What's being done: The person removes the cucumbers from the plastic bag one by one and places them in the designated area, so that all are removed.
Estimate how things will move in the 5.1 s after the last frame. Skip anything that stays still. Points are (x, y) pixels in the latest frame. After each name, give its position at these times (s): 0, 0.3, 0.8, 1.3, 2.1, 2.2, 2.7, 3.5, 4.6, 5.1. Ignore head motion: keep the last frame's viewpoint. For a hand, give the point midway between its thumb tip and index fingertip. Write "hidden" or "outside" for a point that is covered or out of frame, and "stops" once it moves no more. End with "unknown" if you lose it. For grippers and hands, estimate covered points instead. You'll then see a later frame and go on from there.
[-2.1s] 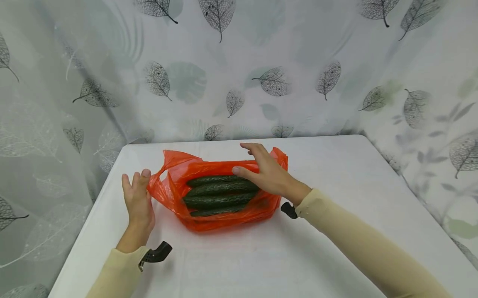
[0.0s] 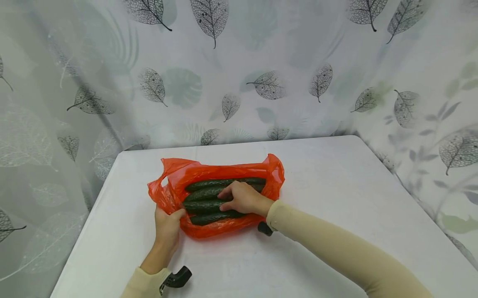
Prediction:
dark green cucumber: (220, 206) (220, 206) (219, 206) (220, 206) (220, 206) (220, 205) (219, 196) (223, 158) (293, 111) (310, 138)
right hand: (221, 203) (221, 204) (222, 204) (223, 204) (224, 203) (224, 202) (224, 196) (233, 163) (303, 121) (313, 141)

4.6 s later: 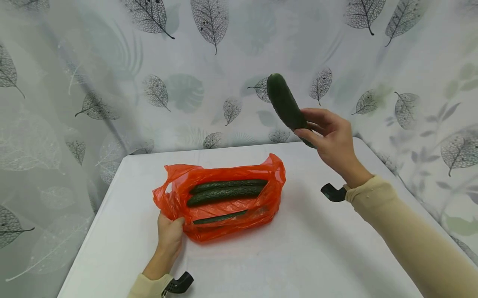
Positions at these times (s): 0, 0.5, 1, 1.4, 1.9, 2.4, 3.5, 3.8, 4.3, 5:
dark green cucumber: (291, 113) (309, 139) (325, 155) (332, 165) (334, 172) (331, 174) stops
right hand: (301, 123) (313, 143) (325, 158) (331, 168) (333, 175) (330, 176) (325, 175) (320, 169) (297, 152) (241, 165)

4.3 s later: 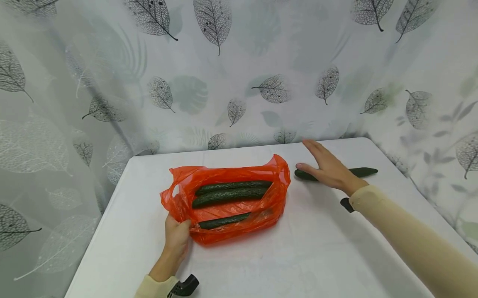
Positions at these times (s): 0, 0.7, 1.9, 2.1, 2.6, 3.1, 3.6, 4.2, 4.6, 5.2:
dark green cucumber: (231, 195) (231, 195) (231, 195) (231, 195) (231, 195) (228, 200) (229, 203) (230, 204) (230, 205) (229, 201)
right hand: (302, 153) (245, 166) (222, 175) (221, 179) (223, 183) (222, 189) (222, 200) (226, 206) stops

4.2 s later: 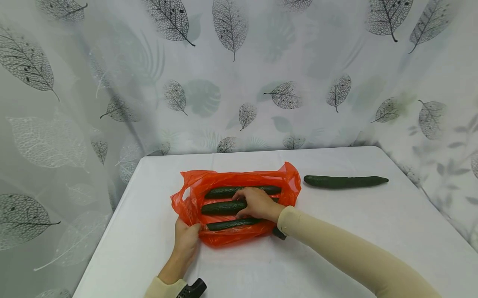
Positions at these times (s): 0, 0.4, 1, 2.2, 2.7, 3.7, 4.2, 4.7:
dark green cucumber: (238, 207) (238, 208) (238, 204) (234, 172) (249, 136) (298, 143) (329, 157) (345, 179)
right hand: (236, 209) (236, 209) (237, 205) (240, 177) (256, 147) (300, 145) (326, 160) (342, 181)

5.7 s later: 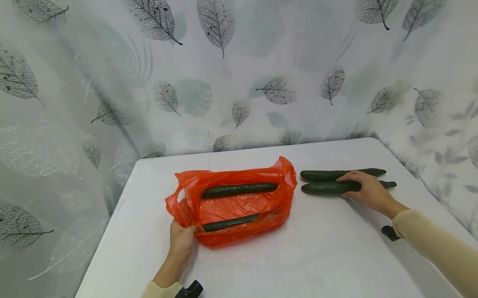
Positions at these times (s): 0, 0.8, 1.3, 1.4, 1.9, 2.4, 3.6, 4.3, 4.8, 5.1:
right hand: (343, 189) (341, 190) (341, 192) (340, 191) (321, 177) (275, 180) (225, 192) (231, 215) (233, 221) (233, 224)

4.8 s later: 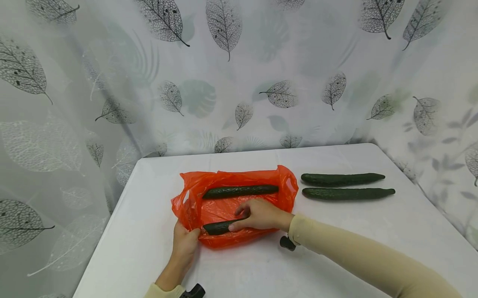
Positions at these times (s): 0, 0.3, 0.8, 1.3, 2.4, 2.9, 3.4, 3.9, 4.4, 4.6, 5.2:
dark green cucumber: (235, 225) (235, 225) (236, 225) (236, 224) (239, 207) (237, 195) (242, 180) (251, 161) (265, 149) (272, 144) (296, 147)
right hand: (235, 222) (236, 224) (238, 227) (238, 225) (244, 208) (245, 199) (248, 187) (256, 172) (269, 162) (276, 158) (301, 160)

